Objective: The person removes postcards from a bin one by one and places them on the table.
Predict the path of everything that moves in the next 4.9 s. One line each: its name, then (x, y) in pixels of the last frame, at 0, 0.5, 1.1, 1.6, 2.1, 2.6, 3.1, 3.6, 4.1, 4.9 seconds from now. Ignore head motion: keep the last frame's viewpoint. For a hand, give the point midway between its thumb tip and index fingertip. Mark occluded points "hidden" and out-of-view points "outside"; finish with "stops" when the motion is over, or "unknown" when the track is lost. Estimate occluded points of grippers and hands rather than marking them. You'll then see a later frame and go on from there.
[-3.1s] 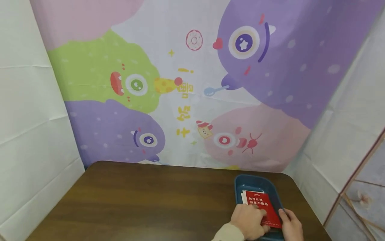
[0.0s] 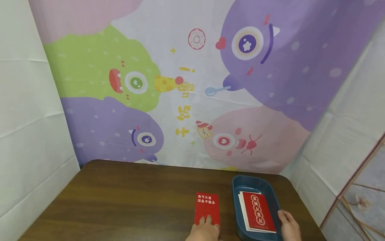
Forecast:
red postcard with two lines of white text at the top: (208, 210) (209, 209) (210, 209) (211, 209) (218, 215) stops
red postcard with a column of circled characters: (259, 211) (259, 211) (259, 211) (259, 211) (259, 211) (263, 211) (263, 212) (264, 215) (263, 210) (269, 202)
left hand: (216, 233) (217, 231) (217, 232) (218, 231) (238, 218) (263, 219) (258, 223) (258, 220) (261, 214) (251, 197)

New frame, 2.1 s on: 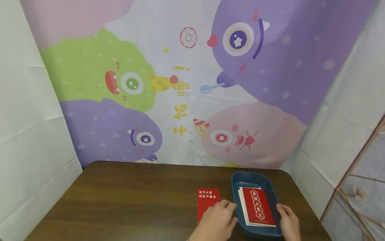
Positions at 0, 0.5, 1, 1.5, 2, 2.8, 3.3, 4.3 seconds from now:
red postcard with a column of circled characters: (257, 206) (258, 205) (258, 206) (260, 209) (259, 203) (261, 192) (209, 182) (200, 202)
left hand: (236, 213) (261, 214) (258, 218) (257, 215) (260, 209) (248, 192) (195, 178) (189, 193)

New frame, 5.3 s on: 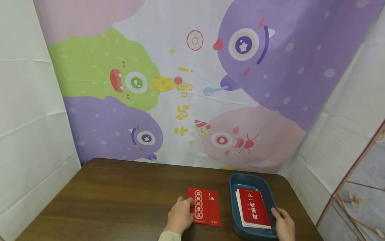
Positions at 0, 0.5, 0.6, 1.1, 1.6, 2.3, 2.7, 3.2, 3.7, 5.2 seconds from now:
red postcard with a column of circled characters: (199, 206) (200, 206) (201, 206) (201, 206) (201, 205) (201, 205) (202, 205) (209, 207) stops
red postcard with a column of large white characters: (254, 207) (254, 207) (254, 207) (254, 207) (254, 207) (254, 207) (254, 207) (254, 207) (255, 206) (227, 188)
left hand: (193, 205) (194, 206) (195, 205) (203, 210) (202, 210) (202, 209) (203, 208) (251, 210) (250, 214) (216, 182)

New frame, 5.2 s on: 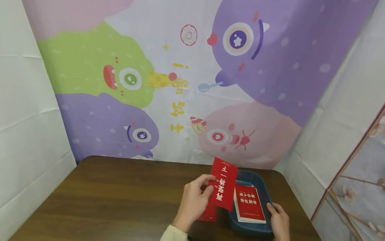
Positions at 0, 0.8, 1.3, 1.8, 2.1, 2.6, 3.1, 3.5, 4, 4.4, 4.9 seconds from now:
red postcard with a column of large white characters: (223, 184) (190, 200) (191, 201) (191, 202) stops
left hand: (211, 179) (181, 190) (183, 192) (182, 193) (182, 194) (182, 195) (182, 195) (182, 195) (183, 191) (236, 203) (250, 210)

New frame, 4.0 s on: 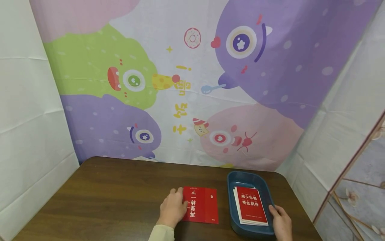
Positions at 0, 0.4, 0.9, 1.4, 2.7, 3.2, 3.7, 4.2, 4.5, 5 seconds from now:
red postcard with two centered lines of white text: (251, 204) (251, 204) (251, 204) (254, 207) (206, 186) (184, 193) (187, 200) (187, 202) stops
left hand: (186, 192) (239, 204) (252, 211) (251, 212) (194, 177) (175, 185) (180, 191) (178, 193) (178, 194) (180, 204)

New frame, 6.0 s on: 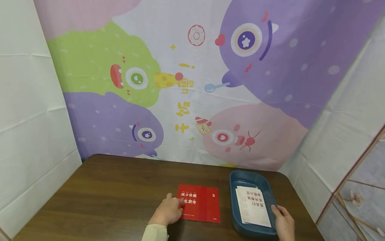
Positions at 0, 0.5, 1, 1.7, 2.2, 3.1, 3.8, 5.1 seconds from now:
white postcard with three lines of red text: (254, 206) (254, 206) (254, 206) (254, 206) (254, 205) (256, 204) (257, 202) (201, 190)
left hand: (183, 202) (184, 203) (184, 203) (222, 197) (253, 212) (249, 211) (252, 201) (187, 181)

